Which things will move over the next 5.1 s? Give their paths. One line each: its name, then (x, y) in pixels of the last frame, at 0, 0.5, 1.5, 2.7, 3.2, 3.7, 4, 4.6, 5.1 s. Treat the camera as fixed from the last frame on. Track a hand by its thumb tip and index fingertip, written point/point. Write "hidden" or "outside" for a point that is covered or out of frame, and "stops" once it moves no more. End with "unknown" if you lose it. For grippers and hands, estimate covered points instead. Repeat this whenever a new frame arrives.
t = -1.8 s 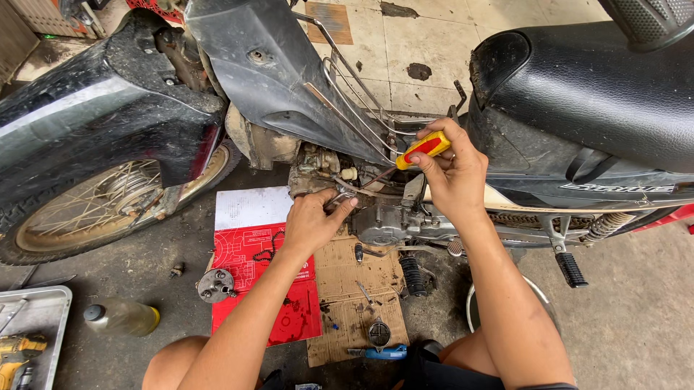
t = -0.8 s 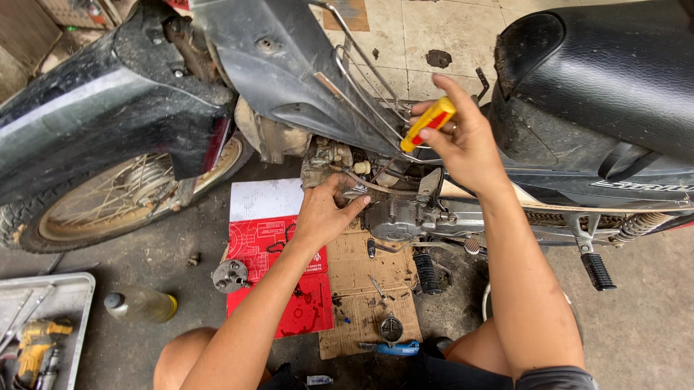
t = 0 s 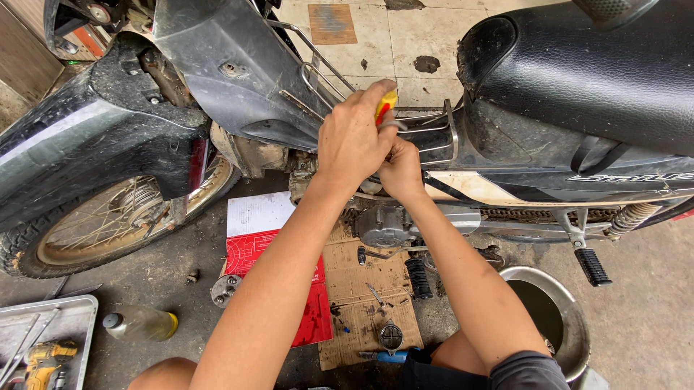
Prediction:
yellow and red screwdriver: (383, 110) (381, 105) (392, 118) (382, 103) (387, 106) (383, 110) (384, 103) (376, 134) (377, 137)
L-shaped metal hex key: (390, 125) (386, 121) (382, 110) (375, 109) (378, 116) (362, 123) hidden hidden hidden
left hand: (388, 124)/(393, 93) (382, 114)/(392, 95) (396, 106)/(403, 97) (393, 109)/(396, 98) (396, 114)/(402, 103) (395, 118)/(388, 89) (389, 109)/(392, 92) (339, 210)/(340, 209) (341, 229)/(345, 221)
right hand: (371, 157)/(367, 152) (375, 136)/(379, 102) (371, 135)/(380, 120) (370, 141)/(381, 129) (365, 141)/(379, 132) (362, 145)/(383, 141) (381, 153)/(377, 141) (365, 165)/(379, 162) (363, 178)/(364, 174)

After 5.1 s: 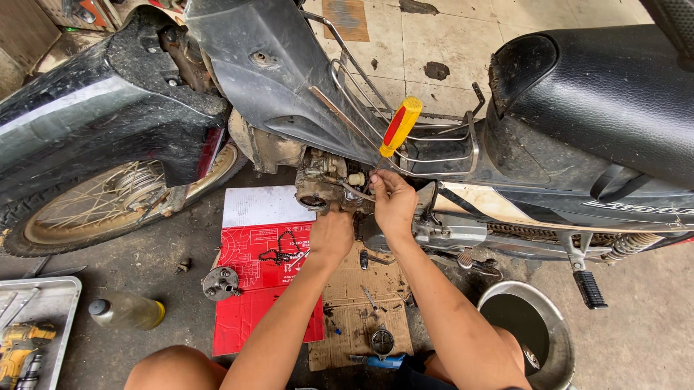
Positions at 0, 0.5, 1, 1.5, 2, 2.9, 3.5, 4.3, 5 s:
yellow and red screwdriver: (393, 141) (388, 144) (404, 124) (405, 121) (405, 126) (393, 136) (397, 133) (392, 134) (398, 130)
left hand: (346, 230)/(349, 222) (368, 181)/(356, 162) (407, 144)/(397, 111) (418, 137)/(404, 110) (421, 133)/(398, 133) (395, 157)/(377, 147) (401, 151)/(402, 129) (402, 151)/(392, 124) (407, 151)/(399, 132)
right hand: (375, 181)/(375, 177) (375, 182)/(372, 178) (382, 184)/(377, 187) (405, 168)/(410, 172) (419, 118)/(400, 109) (394, 118)/(391, 100) (406, 122)/(404, 106) (409, 136)/(400, 111) (402, 105)/(428, 111)

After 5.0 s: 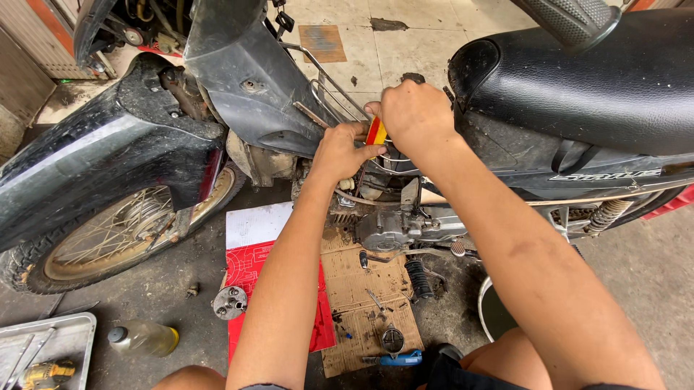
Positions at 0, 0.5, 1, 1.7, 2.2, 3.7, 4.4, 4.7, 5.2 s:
yellow and red screwdriver: (375, 135) (376, 138) (377, 138) (377, 146) (376, 144) (370, 155) (348, 334) (337, 385) (337, 385)
L-shaped metal hex key: hidden hidden hidden hidden hidden hidden (269, 294) (294, 302) (353, 229)
left hand: (385, 153)/(377, 137) (385, 154)/(376, 142) (384, 158)/(376, 152) (389, 165)/(378, 157) (388, 158)/(377, 153) (387, 165)/(373, 152) (290, 238)/(290, 235) (309, 244)/(307, 243) (303, 260)/(293, 232)
right hand: (375, 113)/(399, 116) (382, 129)/(378, 114) (394, 127)/(380, 119) (363, 114)/(403, 120) (367, 119)/(398, 120) (388, 149)/(401, 149) (352, 345)/(364, 345) (328, 334)/(333, 323) (363, 243)/(352, 248)

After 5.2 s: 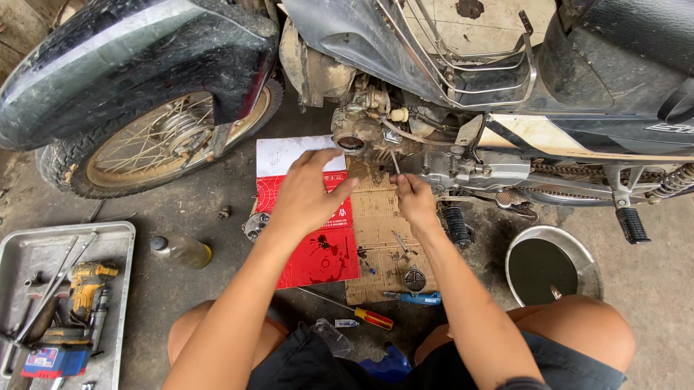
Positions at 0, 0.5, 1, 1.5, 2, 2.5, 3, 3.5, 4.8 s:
L-shaped metal hex key: (396, 166) (397, 148) (399, 150) (362, 145) (391, 156) (403, 146) (397, 155) (401, 164) hidden
left hand: (352, 188)/(341, 158) (334, 227)/(332, 198) (343, 219)/(342, 193) (342, 219)/(339, 194) (333, 219)/(332, 196) (337, 222)/(336, 198) (338, 222)/(335, 197) (338, 224)/(334, 198) (332, 224)/(327, 199)
right hand: (405, 182)/(392, 186) (400, 151)/(387, 155) (407, 151)/(397, 157) (378, 150)/(370, 144) (402, 158)/(396, 160) (411, 153)/(405, 156) (405, 156)/(399, 159) (400, 145)/(396, 156) (355, 276)/(356, 270)

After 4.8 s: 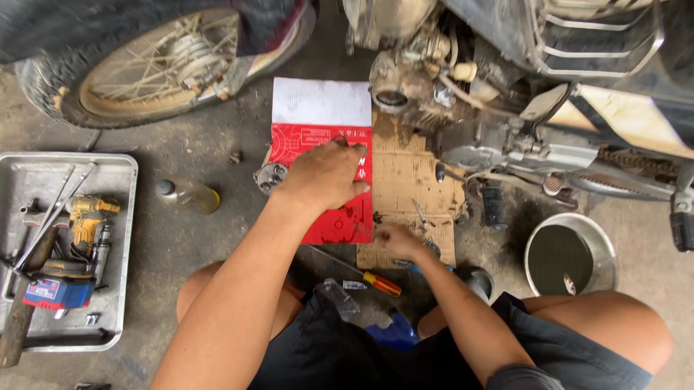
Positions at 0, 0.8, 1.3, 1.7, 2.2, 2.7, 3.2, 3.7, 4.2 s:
small white and blue tube: (354, 285) hidden hidden (378, 236) (380, 215) (387, 241) (453, 237) hidden hidden
round metal cover with cross ribs: (430, 250) (430, 250) (430, 250) (430, 250) (430, 250) (430, 250) (430, 250) (430, 251) (413, 252)
left hand: (365, 195)/(361, 163) (348, 211)/(342, 180) (357, 211)/(351, 181) (361, 211)/(355, 181) (355, 210)/(352, 180) (363, 207)/(361, 178) (367, 207)/(366, 179) (372, 208)/(370, 179) (390, 185)/(391, 144)
right hand: (371, 243)/(371, 237) (346, 284)/(344, 281) (351, 292)/(346, 287) (370, 242)/(380, 238) (377, 218)/(380, 219) (380, 241)/(385, 243) (449, 234)/(446, 233) (432, 240)/(434, 245) (417, 244)/(416, 245)

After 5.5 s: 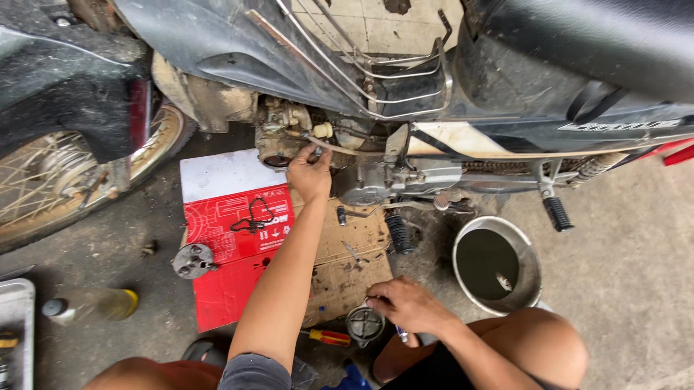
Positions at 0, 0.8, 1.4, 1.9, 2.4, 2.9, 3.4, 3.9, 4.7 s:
small white and blue tube: (402, 334) (390, 346) (391, 349) (391, 356) (390, 353) (395, 265) (396, 274) (408, 290) (407, 299)
round metal cover with cross ribs: (364, 323) (356, 331) (359, 337) (360, 344) (357, 340) (353, 241) (361, 248) (371, 260) (370, 270)
left hand: (331, 146)/(319, 140) (330, 148)/(325, 147) (332, 151)/(331, 150) (274, 197)/(278, 170) (273, 200)/(281, 171) (322, 208)/(334, 221) (323, 257)/(321, 254) (323, 285)/(322, 286) (315, 156)/(311, 150)
right hand: (366, 309)/(368, 308) (359, 318)/(365, 320) (360, 324)/(361, 321) (359, 331)/(363, 330) (357, 327)/(364, 330) (377, 235)/(368, 237) (384, 244)/(378, 247) (393, 252)/(387, 255) (388, 262)/(385, 266)

